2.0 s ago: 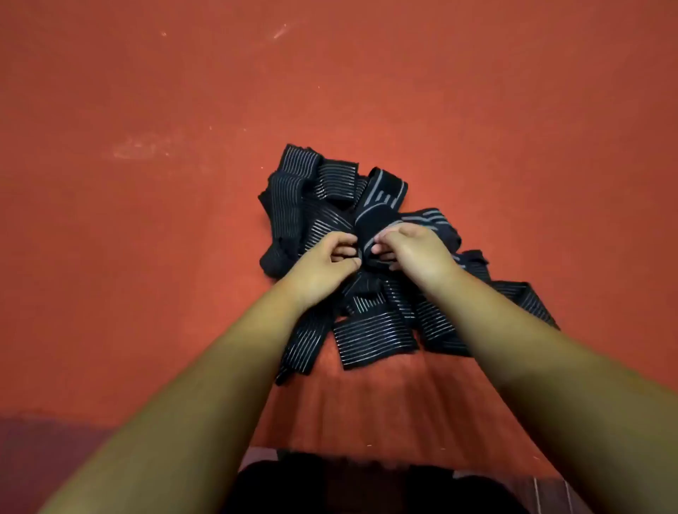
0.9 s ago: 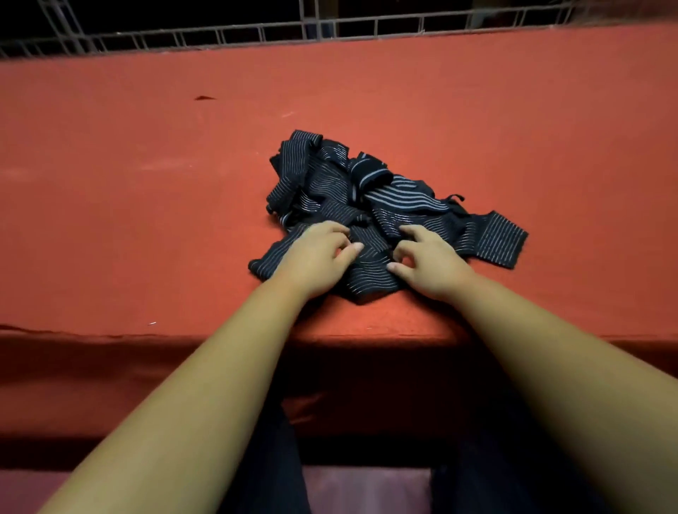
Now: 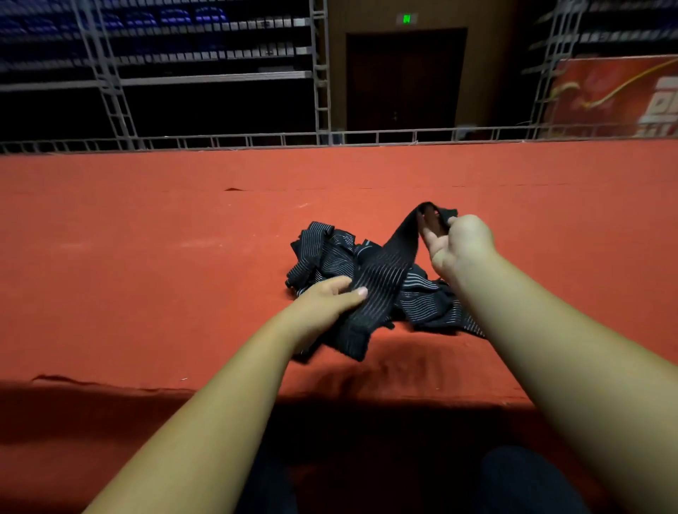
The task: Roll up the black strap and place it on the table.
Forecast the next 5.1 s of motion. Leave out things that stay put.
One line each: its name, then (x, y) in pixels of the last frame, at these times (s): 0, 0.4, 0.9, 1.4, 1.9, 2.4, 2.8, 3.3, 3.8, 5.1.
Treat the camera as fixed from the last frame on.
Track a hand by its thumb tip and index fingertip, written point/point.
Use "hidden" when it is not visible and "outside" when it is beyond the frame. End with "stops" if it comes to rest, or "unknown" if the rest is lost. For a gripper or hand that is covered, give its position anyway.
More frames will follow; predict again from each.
black strap with thin white stripes: (383, 276) (358, 262) (385, 283) (400, 299) (382, 304) (381, 344) (380, 351) (372, 337) (366, 294) (350, 295)
left hand: (364, 294)/(366, 300) (365, 258)/(369, 250) (372, 249)/(373, 239) (335, 231)/(335, 226) (349, 250)/(360, 238) (345, 289)/(338, 282) (343, 310)/(343, 302) (343, 261)/(344, 258) (349, 300)/(353, 299) (338, 245)/(330, 226)
right hand: (446, 227)/(441, 215) (385, 263)/(367, 242) (388, 240)/(383, 252) (391, 251)/(388, 270) (364, 254)/(370, 260) (370, 281)/(363, 278) (369, 295)/(361, 294) (367, 278)/(352, 277) (395, 236)/(387, 231) (379, 238)/(352, 250)

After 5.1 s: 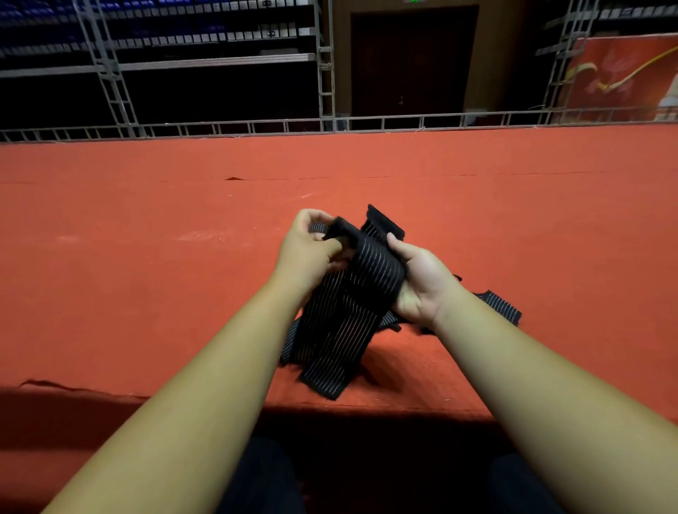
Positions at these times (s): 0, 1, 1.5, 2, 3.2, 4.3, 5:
black strap with thin white stripes: (355, 302) (366, 302) (366, 301) (367, 299) (396, 233) (362, 345) (361, 349)
left hand: (342, 247)/(333, 225) (320, 223)/(323, 229) (351, 224)/(356, 229) (352, 213)/(365, 222) (378, 105)/(389, 118) (349, 274)/(361, 263) (344, 277)/(345, 264)
right hand: (387, 239)/(357, 252) (378, 260)/(369, 264) (373, 233)/(364, 242) (379, 232)/(368, 239) (407, 106)/(409, 128) (376, 260)/(369, 266) (369, 277)/(366, 271)

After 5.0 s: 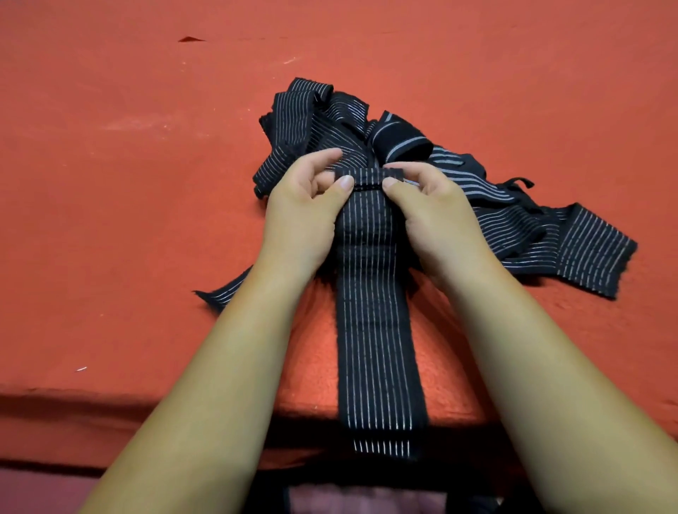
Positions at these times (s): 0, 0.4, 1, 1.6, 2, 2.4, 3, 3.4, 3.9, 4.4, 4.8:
black strap with thin white stripes: (372, 302) (376, 304) (379, 305) (382, 304) (381, 302) (383, 299) (383, 300) (383, 280) (385, 276) (384, 273) (379, 265)
left hand: (343, 184)/(345, 161) (357, 199)/(363, 179) (357, 199)/(360, 175) (359, 180)/(376, 183) (359, 198)/(356, 178) (363, 196)/(360, 181) (361, 181)/(379, 189) (358, 194)/(352, 175) (357, 184)/(381, 199) (360, 182)/(355, 185) (362, 184)/(357, 181)
right hand: (389, 184)/(383, 173) (399, 168)/(382, 187) (402, 164)/(390, 209) (407, 175)/(407, 148) (410, 167)/(390, 183) (409, 172)/(398, 180) (403, 175)/(394, 150) (405, 174)/(392, 197) (403, 186)/(394, 179) (401, 177)/(399, 175) (400, 178)/(397, 173)

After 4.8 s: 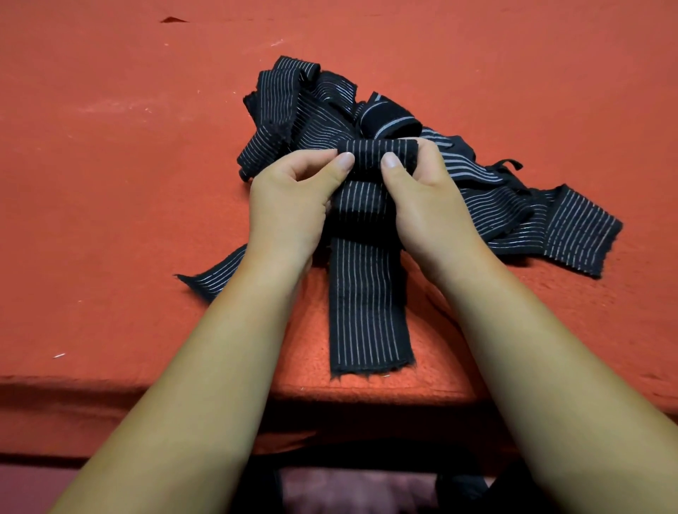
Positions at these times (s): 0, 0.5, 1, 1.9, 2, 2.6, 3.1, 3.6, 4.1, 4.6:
black strap with thin white stripes: (367, 247) (365, 245) (370, 235) (371, 208) (372, 207) (373, 190) (384, 208) (379, 205) (383, 197) (381, 189)
left hand: (348, 163)/(343, 160) (344, 182)/(351, 155) (357, 179)/(366, 165) (353, 178)/(373, 179) (358, 161)/(371, 189) (355, 173)/(354, 144) (356, 199)/(368, 154) (354, 165)/(370, 187) (361, 169)/(352, 154) (353, 200)/(366, 158)
right hand: (386, 156)/(384, 152) (390, 139)/(370, 166) (397, 167)/(397, 135) (385, 179)/(381, 153) (386, 180)/(382, 151) (386, 160)/(365, 175) (396, 146)/(375, 167) (382, 177)/(382, 158) (396, 159)/(387, 165) (407, 139)/(373, 169)

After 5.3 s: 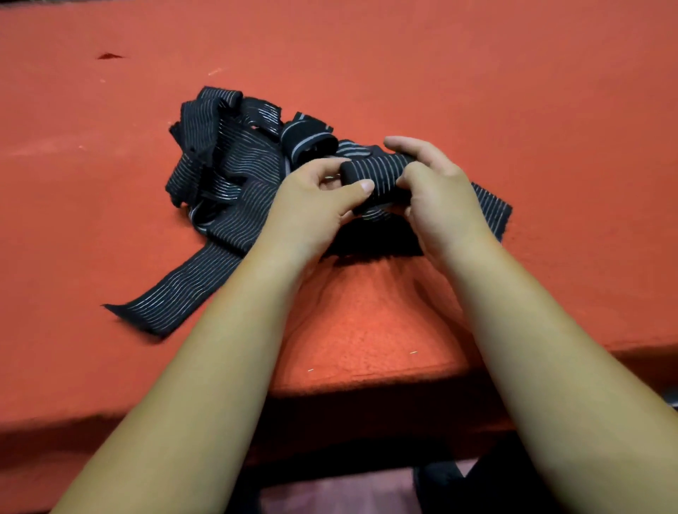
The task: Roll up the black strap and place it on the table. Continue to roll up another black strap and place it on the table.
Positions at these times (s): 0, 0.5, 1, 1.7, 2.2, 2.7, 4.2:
black strap with thin white stripes: (377, 178) (563, 180) (564, 203) (577, 206) stops
black strap with thin white stripes: (490, 210) (490, 210) (490, 210) (441, 189) (383, 159) (322, 85) (399, 257)
left hand: (367, 191)/(362, 172) (556, 188)/(526, 174) (555, 210)/(532, 207) (468, 168)/(479, 175) (363, 147)/(379, 122) outside (353, 257)/(349, 265)
right hand: (405, 184)/(381, 149) (572, 171)/(558, 166) (575, 190)/(579, 186) (487, 210)/(472, 170) (467, 160)/(473, 149) (319, 33)/(331, 36) (400, 231)/(399, 242)

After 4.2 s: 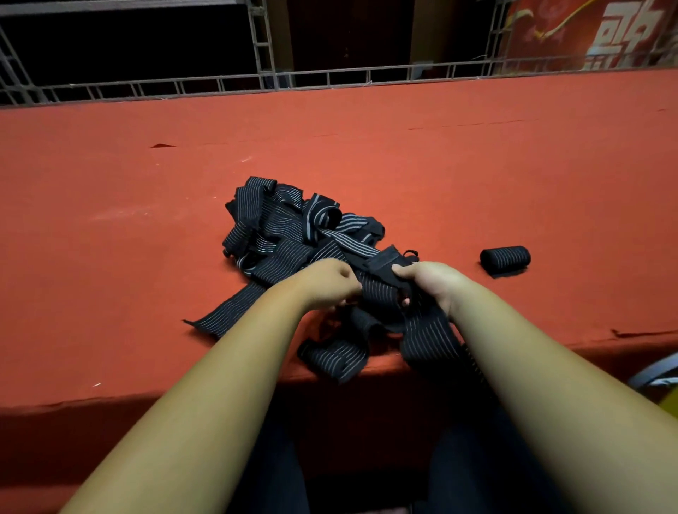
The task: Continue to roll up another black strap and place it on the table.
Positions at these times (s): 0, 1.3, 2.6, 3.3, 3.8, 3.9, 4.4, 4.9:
black strap with thin white stripes: (392, 297) (400, 289) (344, 237) (347, 193) (336, 198) (336, 194) (346, 197) (310, 182)
left hand: (357, 289)/(355, 294) (331, 243)/(347, 239) (297, 90)/(319, 98) (294, 6)/(319, 6) outside/(320, 20) outside/(320, 17) (279, 10)/(311, 12) outside/(295, 7)
right hand: (389, 272)/(389, 279) (406, 261)/(402, 264) (351, 101)/(334, 111) outside/(311, 17) (326, 9)/(318, 57) (326, 8)/(317, 58) (321, 0)/(330, 15) (313, 2)/(324, 13)

